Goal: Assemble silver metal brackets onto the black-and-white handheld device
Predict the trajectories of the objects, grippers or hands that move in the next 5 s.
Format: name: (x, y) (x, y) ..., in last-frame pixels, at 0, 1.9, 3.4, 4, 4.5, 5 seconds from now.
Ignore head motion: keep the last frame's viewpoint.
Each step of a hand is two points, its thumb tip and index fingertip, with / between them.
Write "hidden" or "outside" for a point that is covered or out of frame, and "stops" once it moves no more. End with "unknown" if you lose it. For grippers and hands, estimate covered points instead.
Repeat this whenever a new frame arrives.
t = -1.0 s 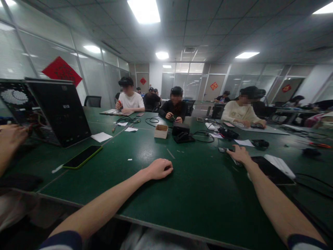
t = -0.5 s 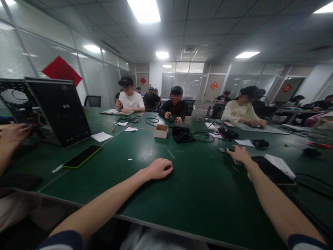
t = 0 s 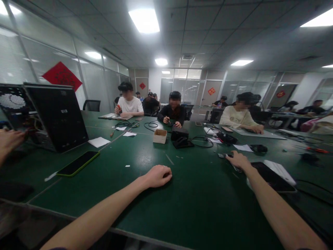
black-and-white handheld device: hidden (230, 158) (231, 158) (234, 159) (230, 156) (216, 154)

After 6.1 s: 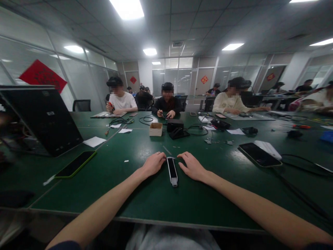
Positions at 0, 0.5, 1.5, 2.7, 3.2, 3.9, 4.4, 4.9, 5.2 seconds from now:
silver metal bracket: (229, 142) (229, 142) (229, 142) hidden hidden hidden (192, 164) stops
right hand: (179, 163)/(176, 158) (179, 164)/(180, 164) (180, 164)/(177, 164) (224, 136)/(231, 138) (206, 138)/(208, 136) (189, 154)/(189, 149) (191, 158)/(186, 154) (197, 160)/(191, 159) (196, 160)/(193, 160)

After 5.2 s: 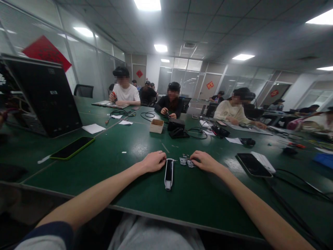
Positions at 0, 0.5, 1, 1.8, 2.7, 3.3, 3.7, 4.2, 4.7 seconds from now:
right hand: (192, 161)/(190, 161) (196, 159)/(195, 160) (198, 166)/(199, 168) (179, 164)/(176, 163) (175, 166)/(174, 164) (226, 154)/(229, 152) (220, 155)/(227, 152) (222, 154)/(235, 155) (222, 155)/(228, 151)

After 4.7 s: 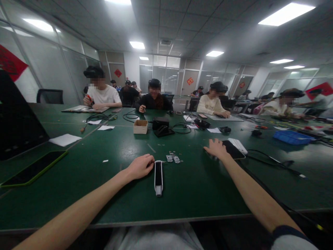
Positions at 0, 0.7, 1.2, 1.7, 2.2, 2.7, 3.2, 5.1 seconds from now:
right hand: (205, 147)/(210, 143) (221, 149)/(230, 142) (224, 151)/(230, 141) (205, 147)/(205, 141) (178, 161)/(173, 161) (181, 156)/(178, 157) (183, 162)/(183, 163) unknown

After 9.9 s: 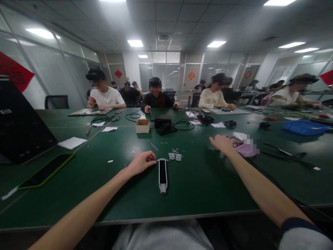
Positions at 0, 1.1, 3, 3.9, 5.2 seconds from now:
silver metal bracket: (178, 157) (178, 157) (178, 157) (178, 157) (190, 150)
right hand: (208, 137)/(214, 141) (169, 162)/(168, 161) (207, 141)/(212, 141) (187, 151)/(184, 150) (189, 153)/(186, 148)

